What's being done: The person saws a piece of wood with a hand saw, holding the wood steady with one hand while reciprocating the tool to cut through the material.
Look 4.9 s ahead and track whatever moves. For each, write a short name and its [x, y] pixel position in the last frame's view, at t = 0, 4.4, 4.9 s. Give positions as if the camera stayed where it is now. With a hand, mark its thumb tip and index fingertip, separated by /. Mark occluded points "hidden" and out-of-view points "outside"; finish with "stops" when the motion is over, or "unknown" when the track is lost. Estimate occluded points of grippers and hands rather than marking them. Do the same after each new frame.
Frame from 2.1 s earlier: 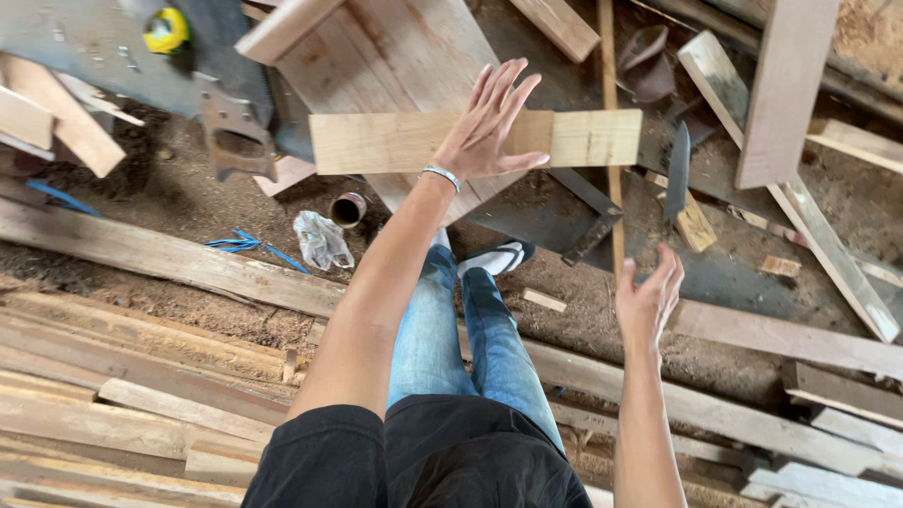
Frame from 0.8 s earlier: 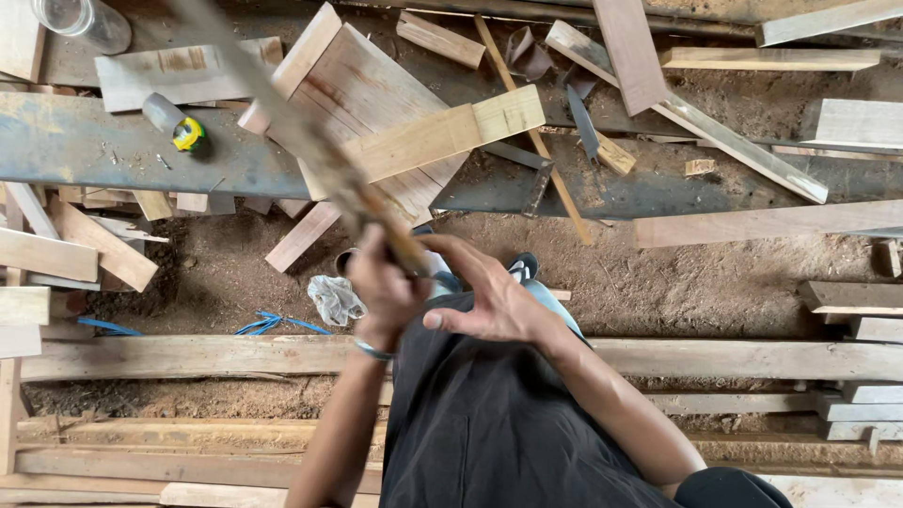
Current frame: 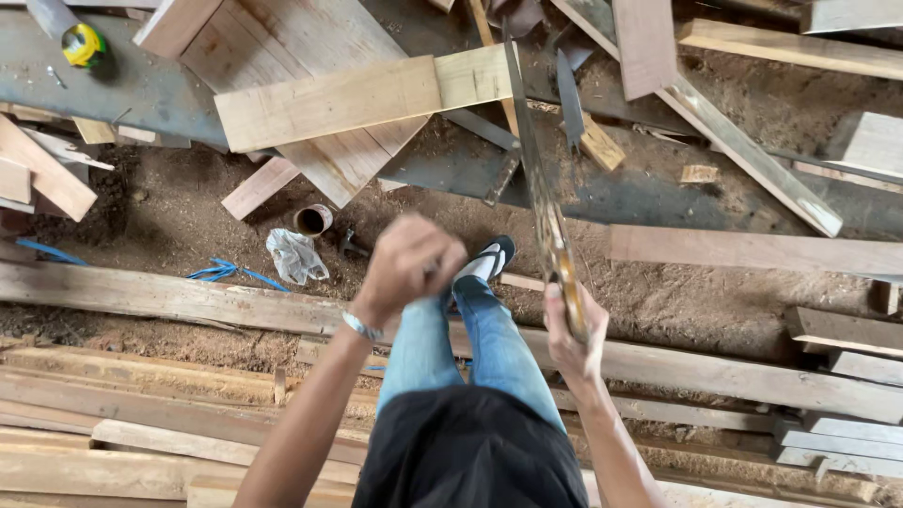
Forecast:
hand saw with wooden handle: [540, 190] [472, 194] [478, 202]
right hand: [551, 289]/[545, 296] [478, 271]/[485, 285] [487, 280]/[492, 297]

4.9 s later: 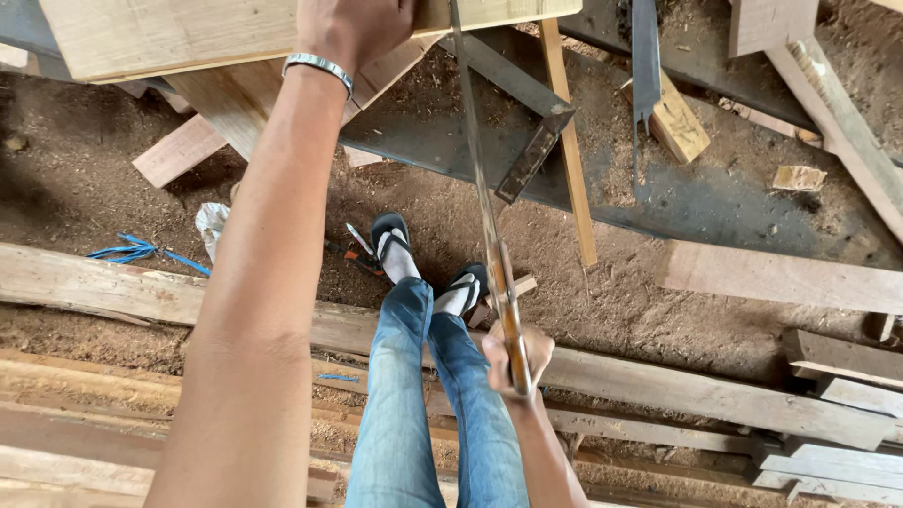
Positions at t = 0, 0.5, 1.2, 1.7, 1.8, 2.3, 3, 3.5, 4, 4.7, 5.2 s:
hand saw with wooden handle: [484, 198] [479, 181] [480, 207] [479, 200] [478, 162] [476, 141] [472, 187] [504, 227] [630, 268] [571, 259] [540, 245]
long pale yellow plank: [473, 11] [469, 7] outside outside outside outside outside outside outside outside [290, 41]
shorter tan plank: [240, 31] [238, 25] [245, 7] [242, 4] [242, 4] outside outside outside outside outside outside
wide wooden panel with raised edge: [240, 96] [240, 96] [240, 96] [240, 96] [240, 96] [240, 96] [240, 96] [240, 96] [240, 96] [240, 96] outside
left hand: outside/[388, 9] outside outside unknown
right hand: [492, 322]/[496, 344] [489, 307]/[491, 325] [483, 332]/[490, 350] [489, 325]/[491, 340] [485, 289]/[493, 313] [485, 284]/[486, 304] [483, 323]/[482, 345] [529, 409]/[522, 411] [627, 473]/[612, 485] [573, 454]/[562, 455] [549, 449]/[539, 456]

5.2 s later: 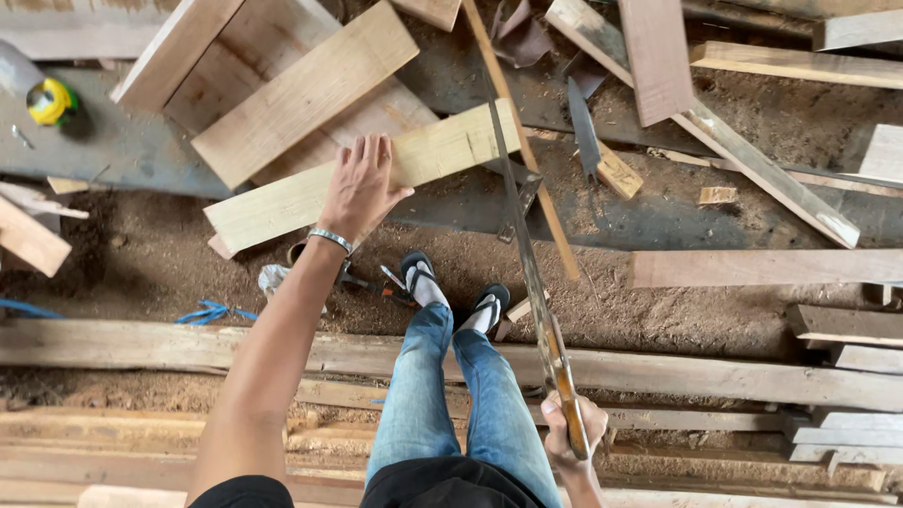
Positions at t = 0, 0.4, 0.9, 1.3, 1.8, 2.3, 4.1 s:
hand saw with wooden handle: [532, 275] [479, 257] [465, 246] [403, 200] [472, 232] [526, 243] [436, 238]
long pale yellow plank: [363, 176] [347, 178] [346, 183] [258, 129] [302, 136] [355, 155] [341, 164]
shorter tan plank: [306, 93] [306, 93] [306, 93] [227, 182] [336, 178] [444, 174] [422, 180]
wide wooden panel with raised edge: [268, 59] [313, 161] [313, 161] [328, 162] [283, 87] stops
left hand: [411, 194]/[383, 135] [406, 190]/[369, 135] [402, 183]/[368, 141] [337, 129]/[293, 67] [369, 158]/[329, 93] [413, 184]/[386, 113] [387, 136]/[381, 144]
right hand: [555, 401]/[551, 408] [518, 361]/[522, 370] [501, 348]/[510, 363] [436, 308]/[440, 316] [475, 356]/[472, 364] [511, 363]/[503, 372] [444, 327]/[445, 335]

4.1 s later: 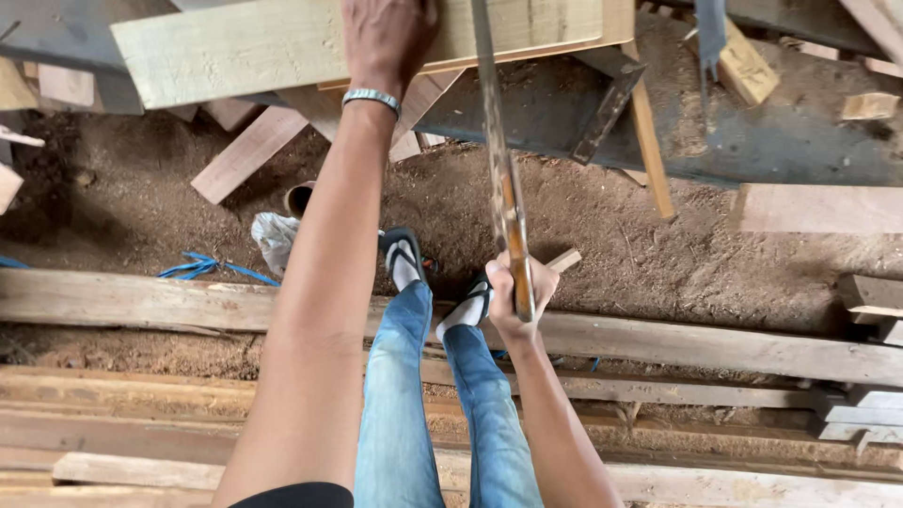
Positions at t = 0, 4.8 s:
hand saw with wooden handle: [495, 141] [498, 122]
right hand: [501, 270]/[500, 281] [508, 244]/[504, 264]

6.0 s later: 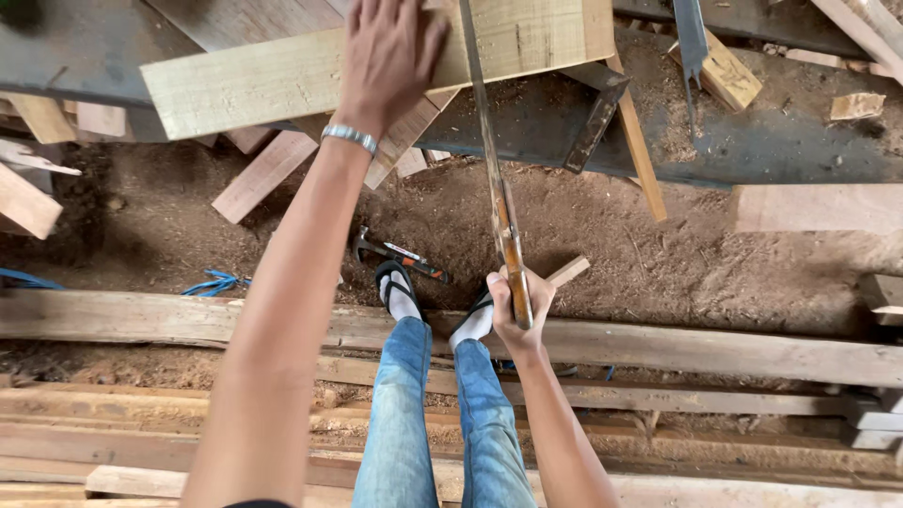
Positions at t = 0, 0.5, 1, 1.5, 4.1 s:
hand saw with wooden handle: [490, 148] [488, 150] [487, 153] [483, 148] [650, 238]
shorter tan plank: [598, 28] [601, 24] [565, 30] [569, 18] [621, 74]
left hand: [442, 27]/outside [451, 97]/outside stops
right hand: [497, 276]/[505, 299] [503, 279]/[510, 303] [501, 289]/[507, 313] [493, 275]/[497, 300] [630, 391]/[619, 400]

